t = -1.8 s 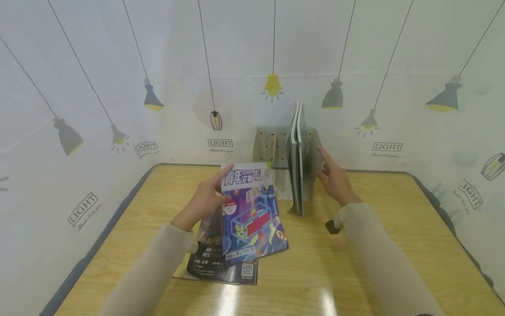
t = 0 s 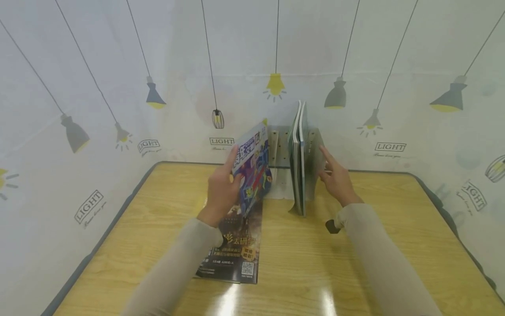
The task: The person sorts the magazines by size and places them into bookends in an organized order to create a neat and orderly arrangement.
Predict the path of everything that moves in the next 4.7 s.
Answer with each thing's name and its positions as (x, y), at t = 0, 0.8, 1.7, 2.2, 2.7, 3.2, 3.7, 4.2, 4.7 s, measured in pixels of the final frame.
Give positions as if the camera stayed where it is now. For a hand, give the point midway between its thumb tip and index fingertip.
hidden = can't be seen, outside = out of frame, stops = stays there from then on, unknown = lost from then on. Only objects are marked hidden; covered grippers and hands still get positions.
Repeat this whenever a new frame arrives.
purple illustrated magazine: (252, 168) (257, 161) (260, 155) stops
left hand: (240, 161) (247, 158) (252, 152) (252, 152) (253, 155) (249, 168) (242, 176) (234, 186) (224, 189)

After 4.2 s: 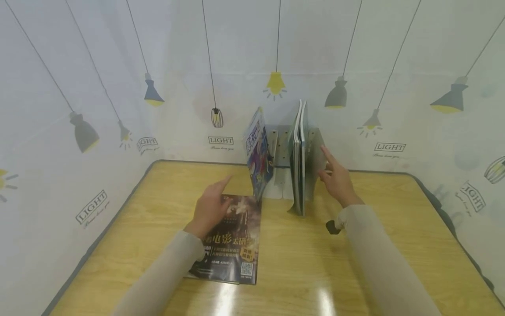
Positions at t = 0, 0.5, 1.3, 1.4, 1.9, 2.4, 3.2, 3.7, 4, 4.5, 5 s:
dark brown magazine: (227, 238) (227, 238) (227, 238) (227, 238) (227, 238) (227, 239) (229, 239) (233, 244) (232, 245) (237, 245) (241, 243)
left hand: (233, 185) (224, 189) (217, 198) (217, 199) (217, 200) (214, 200) (218, 203) (217, 204) (217, 202) (219, 199) (221, 195)

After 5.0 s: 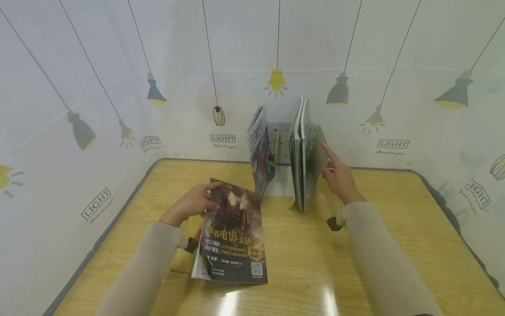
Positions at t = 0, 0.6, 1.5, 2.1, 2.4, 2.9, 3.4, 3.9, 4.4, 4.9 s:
dark brown magazine: (232, 232) (233, 218) (231, 210) (236, 194) (240, 186) (244, 179) (247, 174) (250, 169) (250, 165) (252, 160)
left hand: (223, 192) (222, 182) (218, 176) (221, 165) (225, 163) (231, 161) (235, 158) (239, 156) (240, 155) (247, 155)

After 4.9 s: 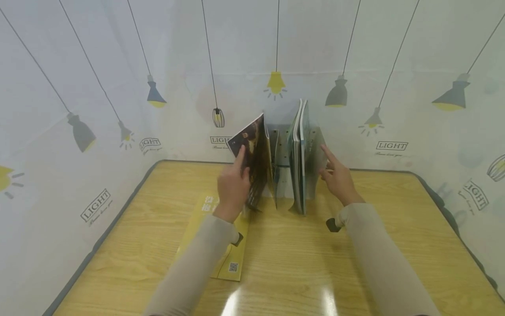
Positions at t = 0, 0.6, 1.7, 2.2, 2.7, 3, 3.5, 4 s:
dark brown magazine: (252, 161) (249, 154) (246, 147) stops
yellow magazine with a red heart: (234, 250) (234, 250) (234, 250) (234, 250) (234, 250) (234, 250) (234, 250) (215, 233)
left hand: (247, 156) (249, 161) (250, 158) (251, 159) (243, 170) (235, 179) (223, 195) (213, 205)

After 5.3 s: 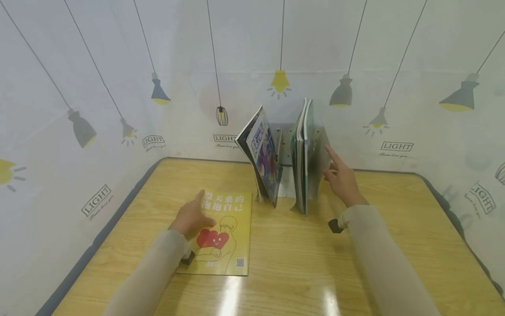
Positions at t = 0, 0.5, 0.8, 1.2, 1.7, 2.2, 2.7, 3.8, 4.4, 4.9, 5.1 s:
yellow magazine with a red heart: (217, 233) (217, 232) (217, 232) (217, 232) (214, 226) (213, 221) (215, 219) hidden hidden hidden (239, 174)
left hand: (212, 204) (206, 203) (203, 202) (204, 200) (199, 197) (196, 193) (194, 192) (207, 185) (214, 176) (216, 169) (217, 168)

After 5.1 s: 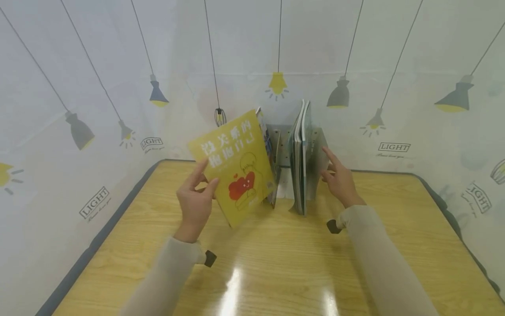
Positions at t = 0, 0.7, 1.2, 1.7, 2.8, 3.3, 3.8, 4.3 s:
yellow magazine with a red heart: (236, 168) (244, 155) (251, 149) (257, 152) (265, 152) (265, 154) (261, 155) (261, 157)
left hand: (215, 169) (229, 160) (239, 153) (249, 159) (262, 165) (261, 165) (259, 166) (259, 171)

